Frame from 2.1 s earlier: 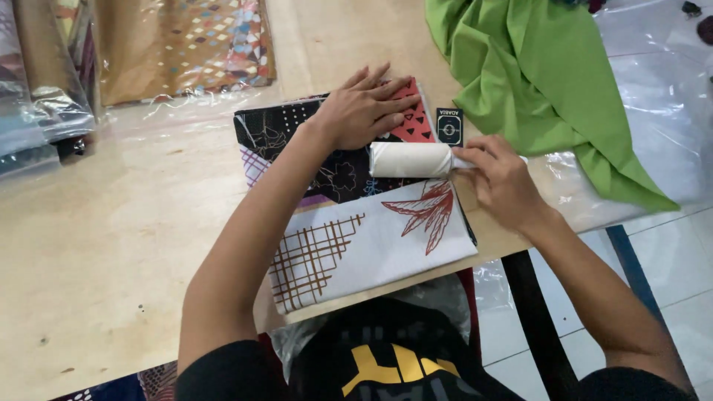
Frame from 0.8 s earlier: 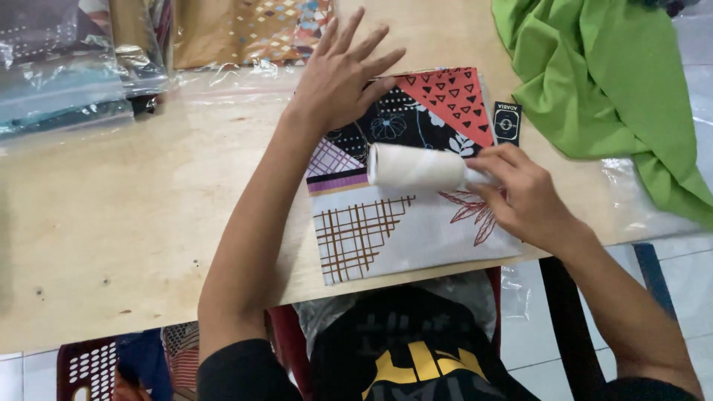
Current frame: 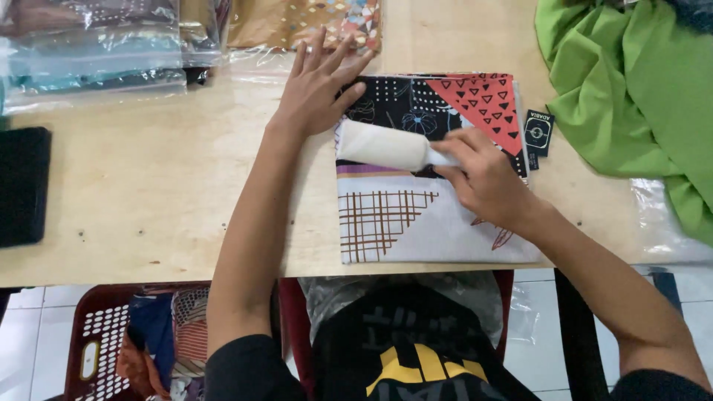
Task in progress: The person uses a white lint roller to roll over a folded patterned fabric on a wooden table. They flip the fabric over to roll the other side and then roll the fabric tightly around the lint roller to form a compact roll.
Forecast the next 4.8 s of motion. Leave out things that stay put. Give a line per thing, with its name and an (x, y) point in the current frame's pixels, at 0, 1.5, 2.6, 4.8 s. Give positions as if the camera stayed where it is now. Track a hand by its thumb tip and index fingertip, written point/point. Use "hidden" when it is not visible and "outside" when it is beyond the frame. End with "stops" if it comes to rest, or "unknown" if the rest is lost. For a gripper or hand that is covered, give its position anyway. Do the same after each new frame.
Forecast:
white lint roller: (405, 150) (513, 84) (639, 95) hidden
folded black, white and red patterned fabric: (429, 176) (429, 176) (429, 176) (523, 65)
left hand: (366, 83)/(374, 50) (414, 200)/(373, 133) (418, 206)/(390, 137) (287, 75)/(286, 66)
right hand: (441, 169)/(436, 147) (525, 115)/(536, 114) (630, 130)/(654, 123) unknown

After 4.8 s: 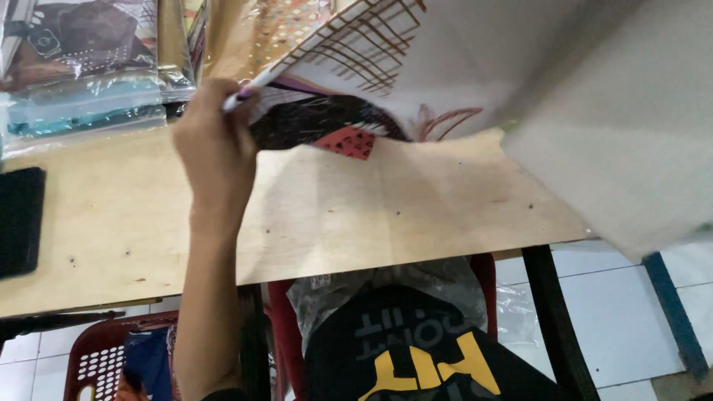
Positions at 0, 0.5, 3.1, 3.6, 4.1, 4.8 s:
folded black, white and red patterned fabric: (446, 78) (379, 221) (369, 204) (369, 204) (369, 204) (369, 187)
left hand: (240, 105)/(238, 97) (158, 150)/(132, 162) unknown

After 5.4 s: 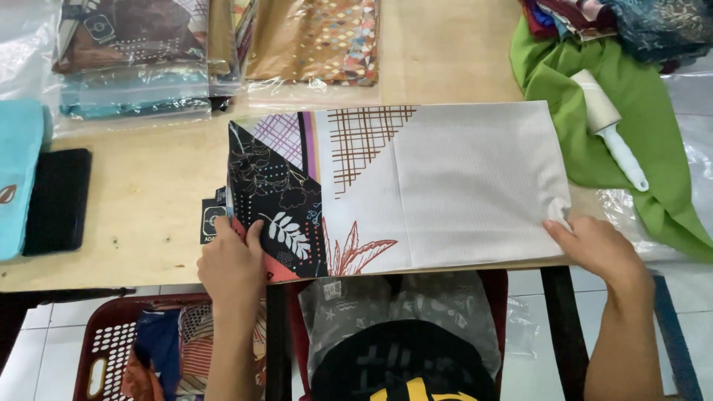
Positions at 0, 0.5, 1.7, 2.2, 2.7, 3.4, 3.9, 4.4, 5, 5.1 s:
white lint roller: (605, 123) (605, 123) (605, 123) (605, 123) (605, 123) (605, 123) (605, 123) (596, 123) (704, 91) (686, 102)
folded black, white and red patterned fabric: (399, 189) (398, 187) (414, 160) (476, 176) (482, 172) stops
left hand: (257, 223)/(234, 234) (253, 241)/(238, 257) (439, 216)/(431, 199) (570, 231)/(574, 222) (447, 224)/(435, 170) (448, 223)/(431, 168) (444, 223)/(432, 166) (445, 220)/(425, 160) stops
right hand: (547, 221)/(565, 246) (499, 113)/(524, 94) (425, 72)/(406, 84) (540, 121)/(531, 106) (442, 208)/(439, 168) (454, 210)/(449, 168) (526, 93)/(548, 64) (605, 156)/(630, 142) (689, 148)/(698, 145) (647, 157)/(657, 135)

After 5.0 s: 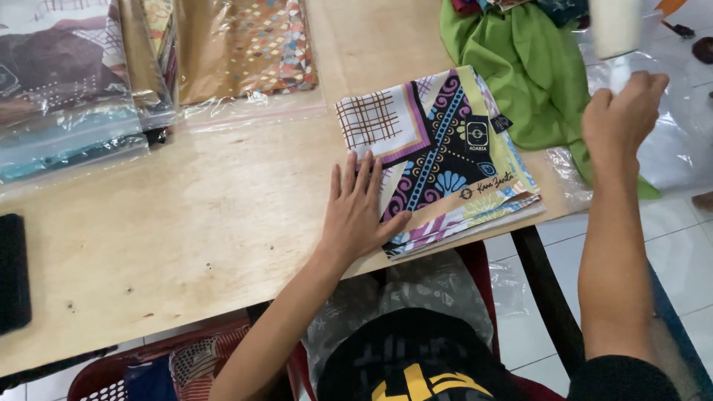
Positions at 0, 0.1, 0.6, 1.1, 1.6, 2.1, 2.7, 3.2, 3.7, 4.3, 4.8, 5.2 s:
white lint roller: (617, 42) (602, 55) (502, 102) (500, 177) (480, 204) (428, 136) (458, 33) (596, 96) (608, 102) stops
folded black, white and red patterned fabric: (437, 159) (437, 159) (437, 159) (437, 159) (437, 159) (437, 159) (437, 159) (437, 159) (434, 162) (430, 144) (503, 205) (418, 187)
left hand: (411, 213)/(380, 157) (412, 213)/(380, 158) (414, 214)/(374, 158) (419, 225)/(383, 156) (417, 228)/(382, 154) (444, 238)/(448, 201) (450, 249)/(450, 206) (440, 254)/(431, 207) (408, 266)/(415, 230) (402, 198)/(406, 189) (429, 225)/(430, 199) (335, 116)/(315, 131)
right hand: (615, 97)/(622, 93) (580, 113)/(584, 91) (496, 131)/(524, 124) (501, 216)/(523, 213) (489, 239)/(498, 237) (448, 147)/(455, 135) (473, 49)/(482, 37) (579, 130)/(621, 103) (500, 233)/(491, 188) (495, 204)/(493, 187) (594, 189)/(577, 168) (456, 95)/(448, 92)

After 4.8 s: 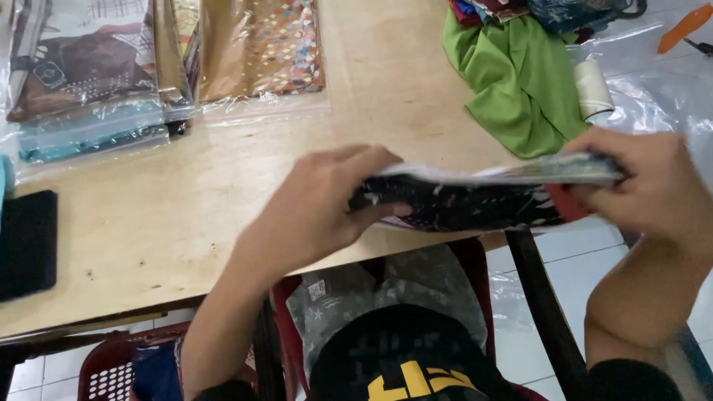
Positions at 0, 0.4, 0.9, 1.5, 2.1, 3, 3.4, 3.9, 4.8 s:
white lint roller: (596, 107) (596, 107) (595, 107) (553, 114) (460, 131) (523, 176) (498, 208) (432, 239) (429, 275)
folded black, white and red patterned fabric: (479, 195) (412, 184) (403, 192) (396, 186) stops
left hand: (404, 207)/(406, 183) (336, 114)/(317, 127) (328, 127)/(309, 106) (362, 197)/(342, 143) (367, 208)/(341, 144) (367, 212)/(338, 142) (364, 213)/(337, 141) (424, 142)/(423, 104) (481, 148)/(479, 95)
right hand: (572, 187)/(556, 166) (450, 99)/(445, 96) (589, 132)/(608, 137) (554, 145)/(556, 166) (457, 166)/(482, 153) (521, 206)/(533, 215) (497, 242)/(507, 251) (435, 287)/(444, 267) (470, 297)/(457, 275)

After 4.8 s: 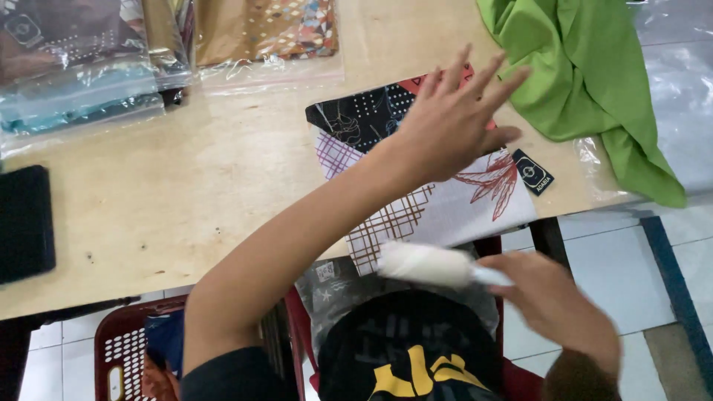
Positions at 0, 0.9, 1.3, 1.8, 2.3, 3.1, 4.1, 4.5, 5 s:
white lint roller: (450, 268) (334, 57) (413, 155) (408, 77) (424, 57) (469, 85) (510, 202) (507, 214) (470, 239)
left hand: (524, 132)/(528, 68) (429, 276)/(446, 221) (422, 262)/(446, 219) (421, 271)/(446, 220) (423, 273)/(448, 221) (499, 253)/(533, 207) (468, 111)/(484, 91) (458, 92)/(476, 62) (416, 119)/(435, 99)
right hand: (492, 292)/(478, 267) (368, 71)/(364, 57) (459, 142)/(435, 137) (456, 75)/(437, 63) (465, 63)/(452, 54) (502, 84)/(490, 81) (556, 200)/(531, 188) (551, 212)/(535, 193) (515, 222)/(488, 218)

